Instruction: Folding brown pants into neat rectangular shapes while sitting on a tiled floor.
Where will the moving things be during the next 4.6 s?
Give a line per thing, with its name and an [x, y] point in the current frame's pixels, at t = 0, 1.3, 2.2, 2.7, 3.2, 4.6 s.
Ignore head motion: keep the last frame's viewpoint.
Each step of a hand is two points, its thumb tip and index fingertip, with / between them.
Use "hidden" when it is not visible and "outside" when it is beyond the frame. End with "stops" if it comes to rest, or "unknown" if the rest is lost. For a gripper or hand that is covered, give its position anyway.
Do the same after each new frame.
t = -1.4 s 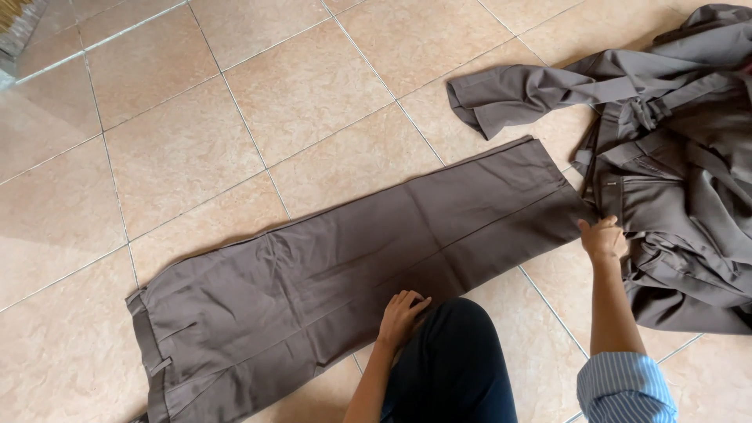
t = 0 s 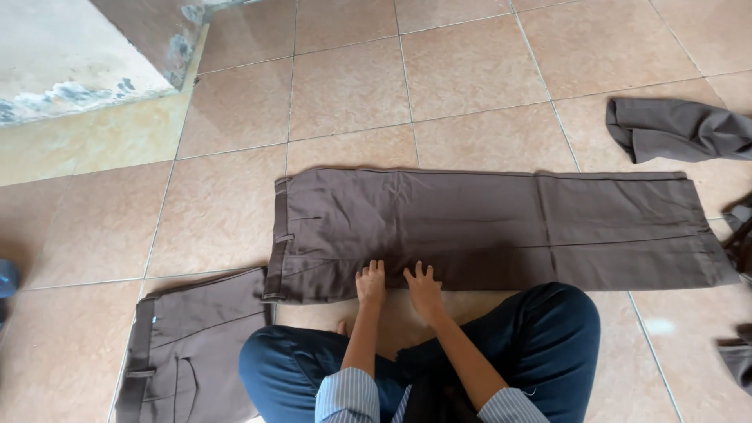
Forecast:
brown pants: [470, 231] [460, 233] [451, 240] stops
left hand: [374, 284]/[380, 265] [310, 291]/[308, 299] [277, 270]/[292, 285] [288, 250]/[292, 260] [281, 248]/[274, 257] [405, 270]/[384, 249]
right hand: [416, 294]/[406, 272] [417, 285]/[410, 272] [299, 264]/[308, 251] [305, 238]/[306, 232] [289, 267]/[286, 254] [533, 244]/[534, 219]

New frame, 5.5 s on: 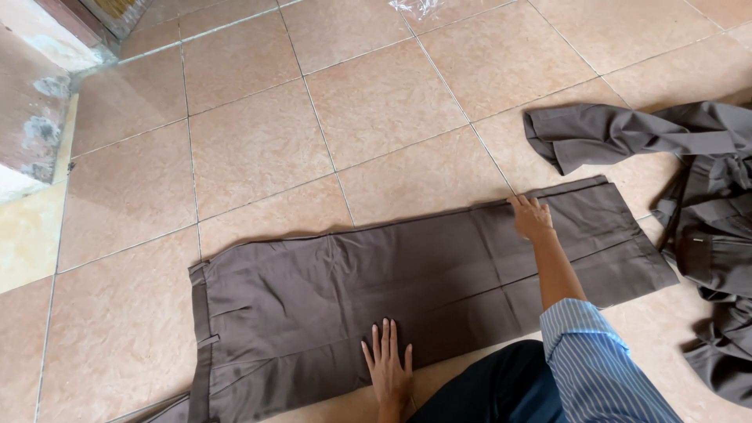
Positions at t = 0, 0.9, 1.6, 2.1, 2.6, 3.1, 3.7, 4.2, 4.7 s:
brown pants: [411, 290] [411, 292] [406, 294] [410, 292] [410, 292] [410, 292] [409, 302] [367, 318] [362, 309]
left hand: [410, 348]/[392, 324] [407, 348]/[388, 324] [408, 349]/[388, 325] [405, 346]/[385, 324] [374, 306]/[352, 284] [375, 303]/[353, 281] [401, 309]/[374, 286] [483, 262]/[490, 252] [441, 286]/[421, 271]
right hand: [521, 215]/[512, 199] [542, 220]/[559, 198] [648, 262]/[676, 272] [655, 267]/[686, 256] [526, 260]/[527, 235] [627, 266]/[686, 259] [634, 283]/[640, 283] [533, 302]/[529, 294] [465, 335]/[440, 305]

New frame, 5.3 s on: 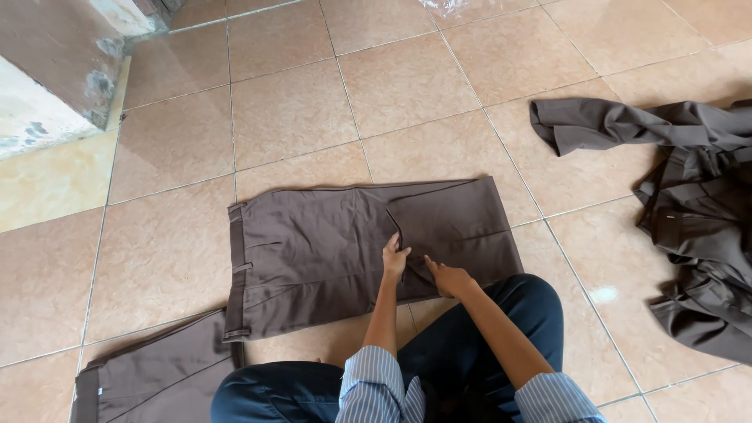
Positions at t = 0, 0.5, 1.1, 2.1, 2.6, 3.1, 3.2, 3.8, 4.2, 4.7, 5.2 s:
brown pants: [370, 250] [371, 244] [372, 244] [375, 250] [380, 247] [386, 253] [384, 253] [390, 248] [382, 254] [349, 260] [349, 264]
left hand: [411, 247]/[399, 228] [415, 269]/[406, 243] [406, 253]/[392, 240] [398, 265]/[372, 245] [396, 247]/[383, 241] [412, 273]/[397, 246] [412, 275]/[396, 246] [421, 283]/[413, 265] [428, 272]/[425, 262] [317, 234]/[305, 223] [287, 261]/[264, 254]
right hand: [446, 282]/[428, 256] [473, 238]/[468, 223] [500, 230]/[516, 233] [509, 231]/[515, 233] [513, 235]/[522, 233] [506, 208]/[507, 207] [500, 201]/[502, 198] [492, 189]/[493, 185] [458, 191]/[459, 189] [305, 265]/[305, 257] [377, 271]/[383, 252]

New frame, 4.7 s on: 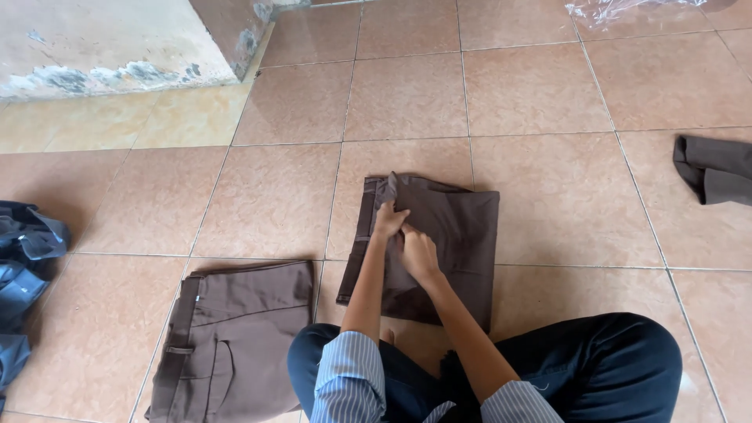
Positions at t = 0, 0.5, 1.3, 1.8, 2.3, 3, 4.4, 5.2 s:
brown pants: [429, 249] [418, 242] [457, 220] [454, 250] [448, 263] [445, 272] [185, 337] [230, 353]
left hand: [413, 213]/[402, 201] [377, 232]/[357, 220] [393, 226]/[385, 213] [385, 244]/[384, 236] [403, 256]/[382, 254] [393, 260]/[378, 261] [141, 331]/[132, 325] [179, 341]/[151, 330]
right hand: [402, 237]/[403, 230] [463, 264]/[473, 247] [528, 215]/[532, 201] [535, 265]/[520, 257] [490, 275]/[504, 256] [513, 267]/[523, 276] [297, 322]/[301, 317] [348, 333]/[350, 336]

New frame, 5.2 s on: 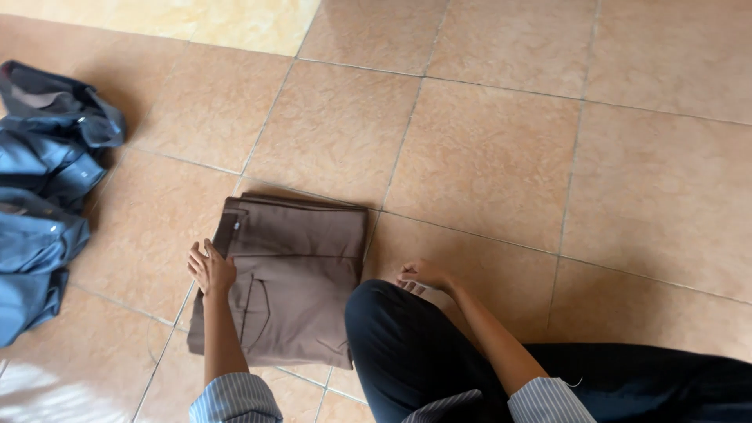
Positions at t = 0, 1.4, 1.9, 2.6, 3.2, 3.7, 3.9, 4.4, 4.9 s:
brown pants: [288, 282] hidden hidden hidden [357, 280] stops
brown pants: hidden outside outside outside [734, 262] [637, 239] [615, 238] [617, 260] [648, 266]
left hand: [233, 255]/[208, 240] [671, 272]/[668, 254] [655, 277]/[658, 265] outside/[740, 233] [487, 103]/[476, 127] [472, 181]/[438, 199] [506, 197]/[472, 207] [583, 186]/[557, 188] [650, 304]/[669, 286]
right hand: [398, 277]/[398, 280] outside outside outside outside [747, 273]/[750, 279] outside [647, 254]/[653, 248] [711, 267]/[702, 259]

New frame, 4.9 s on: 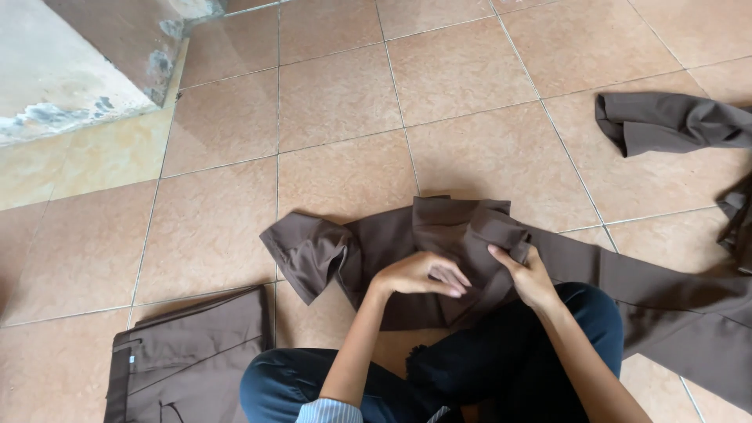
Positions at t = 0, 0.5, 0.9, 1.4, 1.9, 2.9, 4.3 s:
brown pants: [452, 264] [447, 332] [464, 280] [434, 280] [423, 288] [438, 282] [444, 276]
left hand: [457, 296]/[469, 275] [437, 311]/[465, 313] [384, 270]/[375, 231] [370, 261]/[383, 240] [386, 249]/[341, 241] [362, 258]/[371, 243] [430, 269]/[411, 248]
right hand: [489, 248]/[487, 243] [495, 409]/[463, 403] [578, 218]/[599, 221] [479, 278]/[479, 250] [433, 276]/[431, 258] [516, 232]/[526, 251] [428, 287]/[434, 279]

